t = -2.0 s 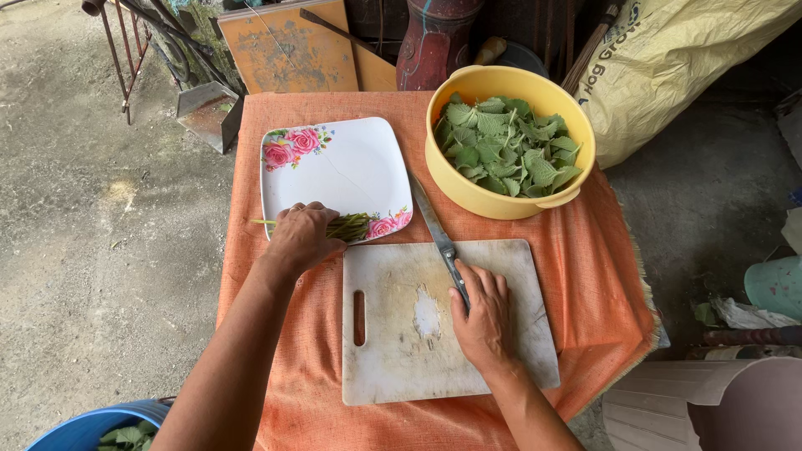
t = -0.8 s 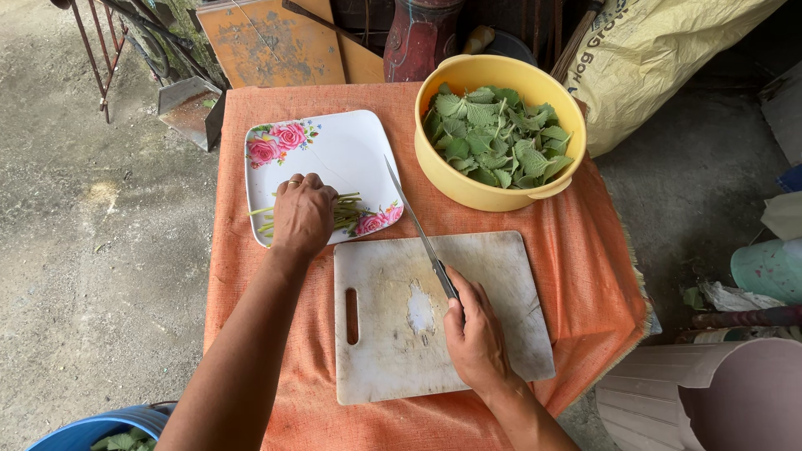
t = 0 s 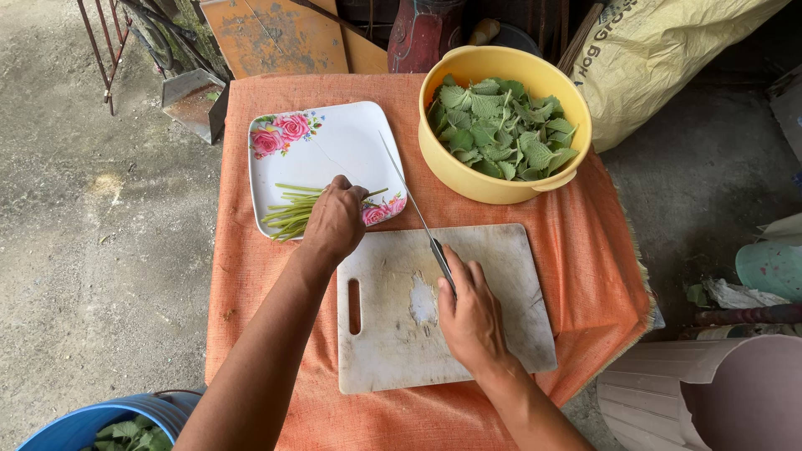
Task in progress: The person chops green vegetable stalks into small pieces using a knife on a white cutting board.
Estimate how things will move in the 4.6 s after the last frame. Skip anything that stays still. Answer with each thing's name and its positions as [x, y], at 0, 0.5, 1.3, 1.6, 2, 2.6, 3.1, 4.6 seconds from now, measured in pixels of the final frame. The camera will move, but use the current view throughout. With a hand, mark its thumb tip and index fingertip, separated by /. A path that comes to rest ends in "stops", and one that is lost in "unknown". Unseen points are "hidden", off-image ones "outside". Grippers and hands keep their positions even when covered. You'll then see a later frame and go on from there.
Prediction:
kitchen knife with dark handle: [422, 222] [403, 213] [448, 216] [482, 282] [476, 308] [472, 319] [465, 324] [464, 322]
pair of thin green stalks: [357, 199] [382, 235] [366, 264] [379, 265] [385, 276] [386, 282] stops
left hand: [349, 206]/[364, 192] [396, 242]/[405, 218] [415, 254]/[424, 248] [432, 265]/[436, 246] [416, 270]/[419, 263] [424, 274]/[426, 269] stops
right hand: [444, 284]/[450, 253] [444, 249]/[439, 215] [469, 264]/[470, 247] [502, 329]/[501, 308] [498, 360]/[496, 326] [493, 372]/[490, 335] [489, 388]/[483, 343] [485, 394]/[481, 335]

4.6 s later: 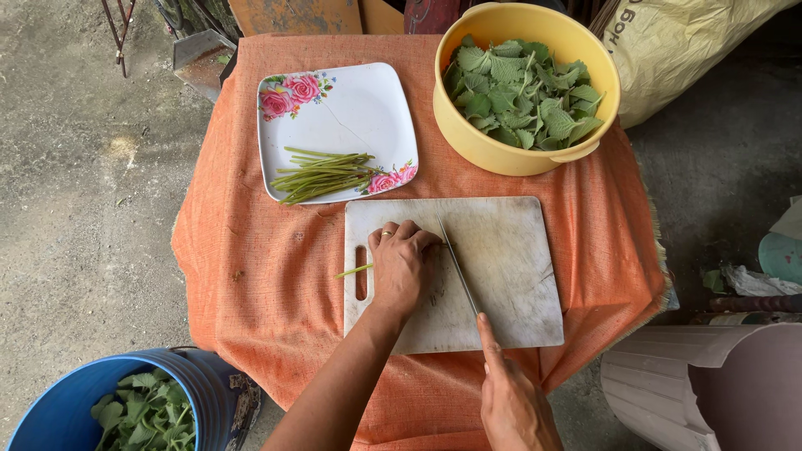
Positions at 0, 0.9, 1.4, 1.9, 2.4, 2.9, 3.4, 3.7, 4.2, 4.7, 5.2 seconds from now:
kitchen knife with dark handle: [471, 298] [471, 298] [473, 303] [485, 292] [479, 297] [476, 296] [487, 301] [483, 308] [474, 296] stops
right hand: [488, 370]/[488, 312] [493, 372]/[494, 316] [487, 367]/[487, 312] [500, 355]/[504, 300] [497, 366]/[502, 316] [496, 370]/[493, 312] [510, 372]/[511, 324] [502, 375]/[502, 321] [488, 361]/[490, 306] [498, 367]/[499, 314] [489, 360]/[489, 302]

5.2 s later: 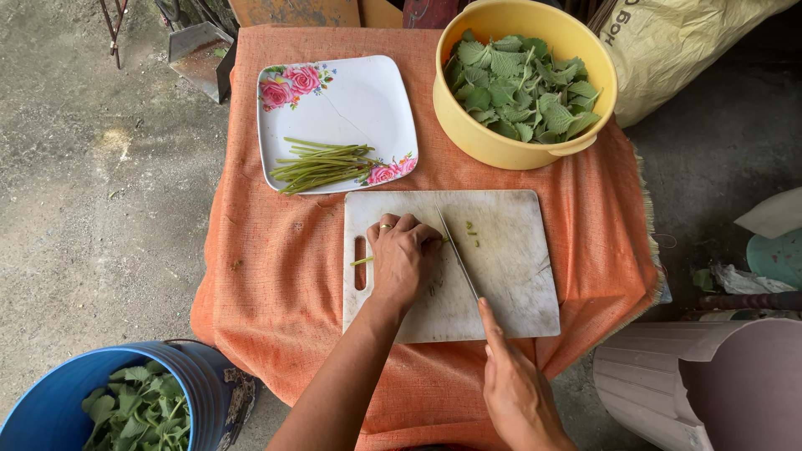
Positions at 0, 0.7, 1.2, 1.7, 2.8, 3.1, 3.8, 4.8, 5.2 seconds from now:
kitchen knife with dark handle: [470, 284] [471, 255] [460, 252] [461, 268] [456, 260] [464, 284] [450, 274] [443, 266] [441, 263]
pair of thin green stalks: [397, 252] [397, 250] [397, 248] [393, 247] [392, 236] [392, 239] [380, 228] stops
left hand: [437, 243]/[438, 239] [435, 239]/[437, 236] [435, 238]/[436, 234] [431, 238]/[435, 231] [433, 233]/[434, 227] [431, 232]/[434, 226] [413, 218]/[417, 210] stops
right hand: [487, 350]/[488, 294] [490, 320]/[493, 270] [476, 310]/[477, 263] [477, 321]/[483, 275] [469, 323]/[468, 278] [476, 343]/[475, 298] [463, 334]/[463, 290] [457, 328]/[456, 281] [449, 318]/[451, 271]

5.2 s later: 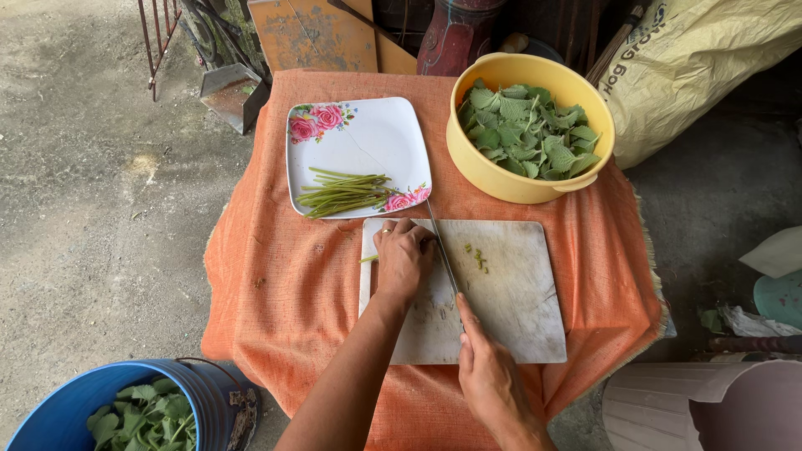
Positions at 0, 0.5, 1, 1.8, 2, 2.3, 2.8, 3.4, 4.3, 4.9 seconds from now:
kitchen knife with dark handle: [454, 283] [473, 300] [461, 297] [450, 288] [452, 292] [454, 305] [456, 300] [499, 289] [512, 281] [520, 298]
left hand: [430, 244]/[432, 237] [425, 244]/[431, 236] [423, 245]/[425, 240] [422, 245]/[424, 241] [422, 246]/[425, 241] [420, 244]/[421, 240] [420, 252]/[424, 246] [374, 316]/[334, 275] [398, 377]/[358, 293] [408, 315]/[400, 288]
right hand: [461, 336]/[464, 292] [484, 362]/[491, 323] [475, 360]/[479, 323] [464, 351]/[464, 308] [462, 351]/[463, 306] [463, 357]/[463, 313] [476, 358]/[478, 308] [527, 333]/[529, 305] [523, 350]/[548, 314] [537, 360]/[543, 334]

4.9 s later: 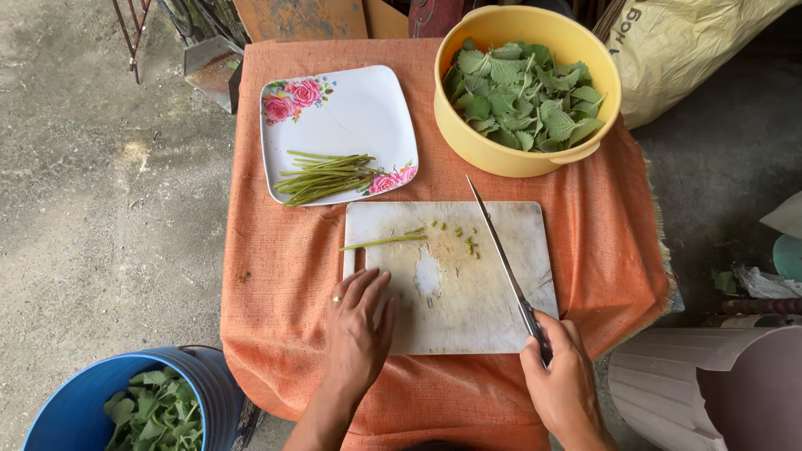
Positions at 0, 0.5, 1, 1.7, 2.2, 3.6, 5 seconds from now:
kitchen knife with dark handle: [511, 276] [470, 304] [486, 283] [480, 301] [477, 303] [485, 290] [439, 245]
pair of thin green stalks: [385, 242] [377, 222] [394, 229] [412, 244] [411, 245] [416, 244] [380, 231]
left hand: [394, 300]/[384, 274] [397, 229]/[398, 220] [419, 241]/[415, 236] [429, 259]/[437, 249] [442, 253]/[445, 249] [447, 252]/[448, 246] [407, 231]/[407, 227]
right hand: [529, 338]/[536, 311] [497, 360]/[495, 330] [507, 339]/[506, 311] [506, 367]/[502, 333] [505, 368]/[501, 337] [507, 349]/[502, 313] [465, 292]/[461, 257]

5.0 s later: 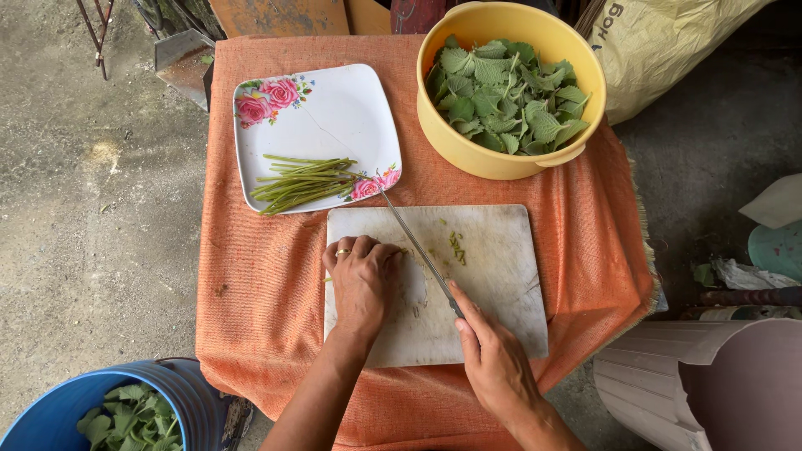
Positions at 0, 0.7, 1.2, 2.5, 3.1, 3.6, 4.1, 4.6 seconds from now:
kitchen knife with dark handle: [432, 269] [420, 285] [416, 284] [410, 287] [427, 289] [441, 297] [443, 302] [431, 315]
pair of thin green stalks: [367, 266] [350, 258] [346, 262] [346, 262] [344, 263] [356, 260] [358, 262] [350, 263]
left hand: [398, 253]/[397, 248] [378, 248]/[375, 243] [379, 250]/[377, 245] [377, 253]/[375, 247] [379, 253]/[378, 247] [389, 254]/[388, 247] [382, 261]/[377, 248] [381, 257]/[378, 249]
right hand: [461, 322]/[456, 283] [453, 342]/[446, 303] [448, 340]/[437, 298] [450, 356]/[439, 311] [462, 352]/[452, 307] [472, 355]/[464, 314] [474, 367]/[464, 322] [462, 373]/[450, 330]

